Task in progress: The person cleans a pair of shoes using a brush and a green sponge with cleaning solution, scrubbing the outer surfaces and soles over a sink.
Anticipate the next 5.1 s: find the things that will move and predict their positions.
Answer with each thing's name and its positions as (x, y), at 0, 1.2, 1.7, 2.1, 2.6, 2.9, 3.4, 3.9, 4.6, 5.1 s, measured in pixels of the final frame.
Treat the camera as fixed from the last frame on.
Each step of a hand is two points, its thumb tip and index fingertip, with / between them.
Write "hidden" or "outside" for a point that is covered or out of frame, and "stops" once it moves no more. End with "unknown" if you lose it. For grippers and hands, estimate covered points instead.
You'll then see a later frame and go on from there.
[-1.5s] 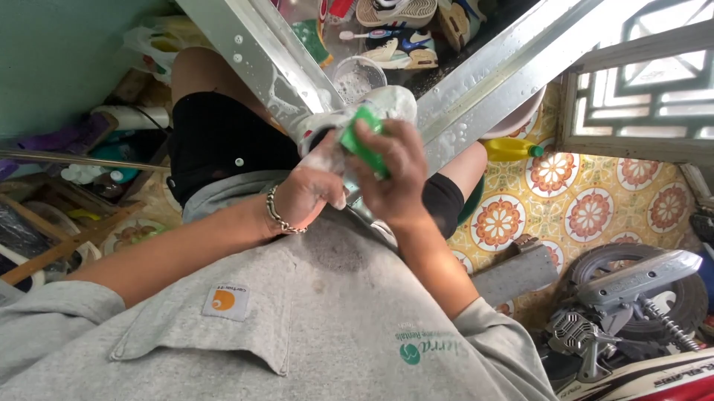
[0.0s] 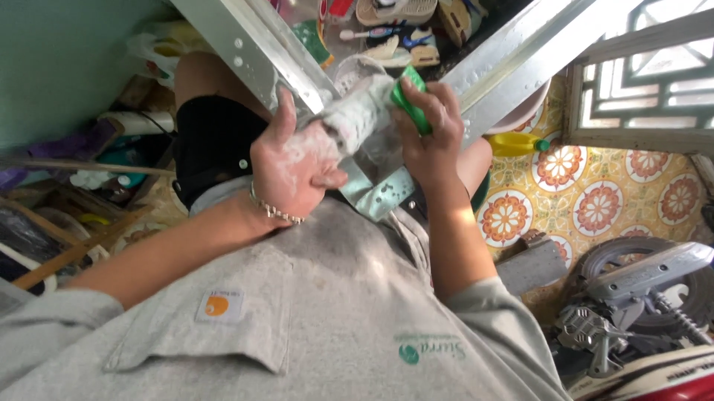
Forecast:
white sneaker with red and blue stripes: (359, 114) (337, 82) (334, 113) (347, 128) (343, 130) (328, 131) (349, 121) (364, 136) (280, 8) outside
green scrub brush: (412, 100) (341, 123) (365, 95) (400, 103) (399, 106) (364, 126) (444, 116) (394, 117) (376, 95) hidden
left hand: (275, 76)/(370, 104) (227, 77)/(341, 84) (272, 108)/(336, 128) (298, 132)/(331, 124) (312, 135)/(330, 122) (326, 153)/(328, 139) (352, 180)/(332, 163) (333, 147)/(346, 144) (264, 11)/outside outside
right hand: (398, 108)/(405, 83) (335, 132)/(336, 126) (357, 107)/(351, 94) (384, 115)/(387, 88) (380, 115)/(389, 93) (351, 137)/(354, 114) (439, 113)/(441, 94) (367, 145)/(372, 113) (371, 76)/(361, 70) (378, 9)/(374, 13)

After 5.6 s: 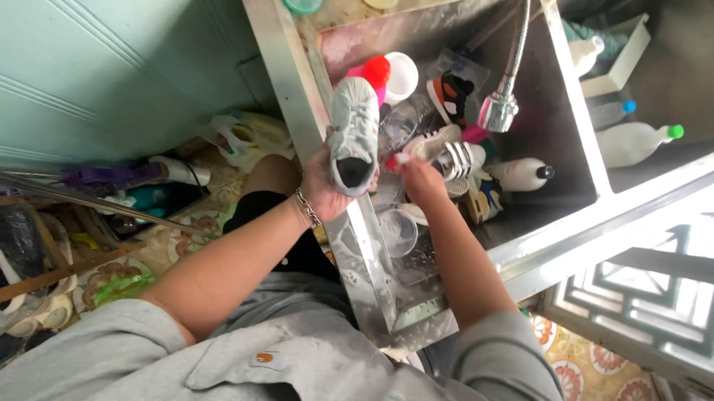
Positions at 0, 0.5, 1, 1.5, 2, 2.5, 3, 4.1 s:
white sneaker with red and blue stripes: (354, 134) (353, 141) (362, 146) (357, 144) (396, 187) (402, 230) (415, 232) (406, 242)
blue and white toothbrush with pink head: (404, 160) (364, 8) (389, 27) (418, 49) (416, 252) (421, 295) (416, 289) (392, 296)
left hand: (333, 128)/(363, 146) (335, 138)/(372, 141) (337, 140)/(376, 141) (344, 147)/(369, 137) (373, 185)/(396, 173) (378, 220)/(407, 205) (401, 227)/(417, 216) (393, 234)/(407, 199)
right hand: (400, 172)/(409, 171) (370, 23)/outside outside (429, 71)/(427, 58) (421, 267)/(419, 262) (415, 321)/(417, 319) (420, 311)/(417, 308) (396, 320)/(396, 308)

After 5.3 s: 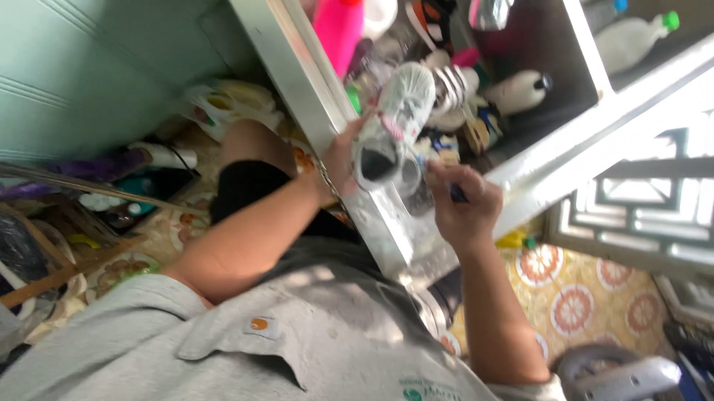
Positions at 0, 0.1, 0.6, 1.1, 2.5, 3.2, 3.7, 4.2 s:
white sneaker with red and blue stripes: (394, 123) (383, 114) (366, 107) (369, 104) (388, 110) (396, 121) (383, 122) (405, 140)
blue and white toothbrush with pink head: (424, 164) (429, 133) (391, 10) outside (424, 159) (409, 167) (423, 191) (430, 191)
left hand: (395, 142)/(403, 145) (365, 105)/(385, 117) (347, 97)/(370, 105) (354, 100)/(380, 96) (371, 101)/(395, 112) (386, 136)/(400, 136) (358, 124)/(377, 94) (384, 142)/(404, 126)
right hand: (432, 173)/(434, 176) (434, 143)/(436, 150) outside outside (432, 175)/(434, 171) (420, 181)/(422, 185) (435, 199)/(435, 196) (441, 202)/(437, 207)

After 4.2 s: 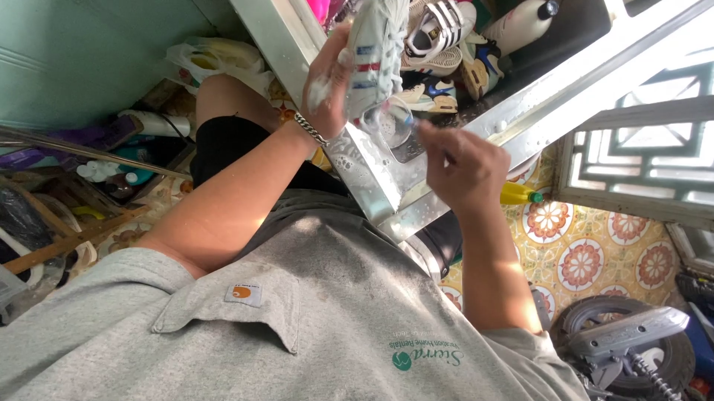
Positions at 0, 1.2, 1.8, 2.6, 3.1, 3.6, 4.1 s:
white sneaker with red and blue stripes: (376, 56) (370, 68) (357, 64) (370, 67) (371, 63) (378, 98) (376, 119)
blue and white toothbrush with pink head: (411, 120) (378, 139) (369, 130) (382, 133) (393, 111) (440, 117) (427, 138)
left hand: (349, 57)/(376, 42) (346, 56)/(362, 17) (330, 35)/(353, 48) (351, 40)/(367, 32) (366, 76)/(348, 30) (370, 123)/(372, 80) (367, 145)/(369, 101)
right hand: (424, 131)/(420, 138) (387, 152)/(383, 152) (375, 144)/(381, 158) (397, 149)/(389, 150) (393, 128)/(395, 135) (448, 133)/(451, 132) (438, 153)/(440, 156)

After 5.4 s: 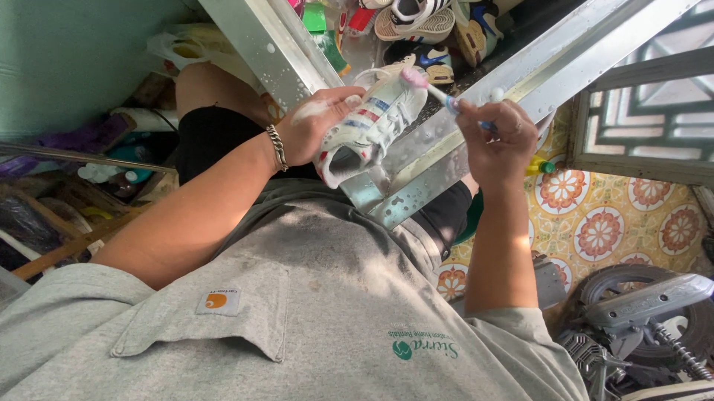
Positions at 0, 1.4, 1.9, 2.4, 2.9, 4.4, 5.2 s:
white sneaker with red and blue stripes: (371, 125) (358, 98) (521, 81) (574, 84) stops
blue and white toothbrush with pink head: (451, 102) (392, 131) (592, 89) (648, 86) (687, 150) (527, 35) outside
white sneaker with black stripes: (416, 8) (416, 8) (416, 8) outside outside (394, 63) outside
left hand: (378, 94)/(365, 95) (341, 69)/(360, 79) (513, 53)/(511, 78) (409, 43)/(403, 25) outside (336, 31)/(384, 71) outside
right hand: (459, 109)/(465, 118) (403, 138)/(409, 147) (532, 91)/(536, 100) (572, 88)/(599, 91) (618, 126)/(625, 144) (463, 55)/(470, 60) outside

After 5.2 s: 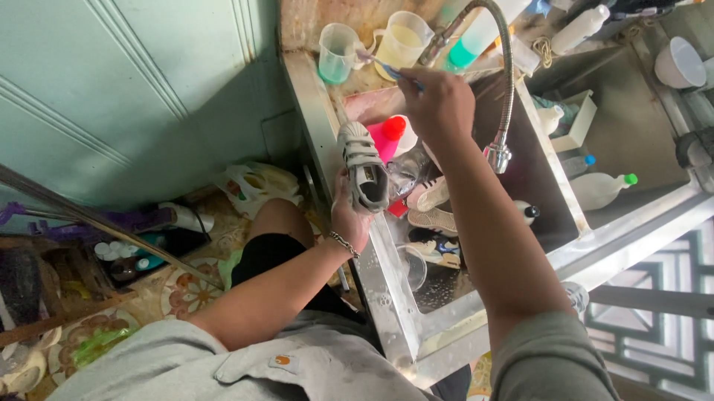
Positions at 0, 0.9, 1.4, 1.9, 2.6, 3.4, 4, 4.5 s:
blue and white toothbrush with pink head: (393, 72) (461, 97) (529, 215) (474, 283) (457, 272) (438, 279) (449, 275) (439, 270)
white sneaker with black stripes: (364, 167) (414, 185) (433, 192) (446, 217) (452, 225) (449, 225) (447, 224) (443, 225)
left hand: (345, 177)/(353, 164) (393, 198)/(397, 175) (411, 199)/(422, 176) (431, 202)/(446, 208) (443, 216)/(428, 209) (439, 216)/(428, 209) (435, 211)/(423, 206) (431, 213)/(433, 226)
right hand: (402, 80)/(402, 71) (461, 88)/(465, 86) (533, 234)/(518, 217) (477, 298)/(479, 289) (464, 290)/(461, 289) (443, 292)/(438, 294) (453, 287)/(450, 289) (442, 284)/(443, 291)

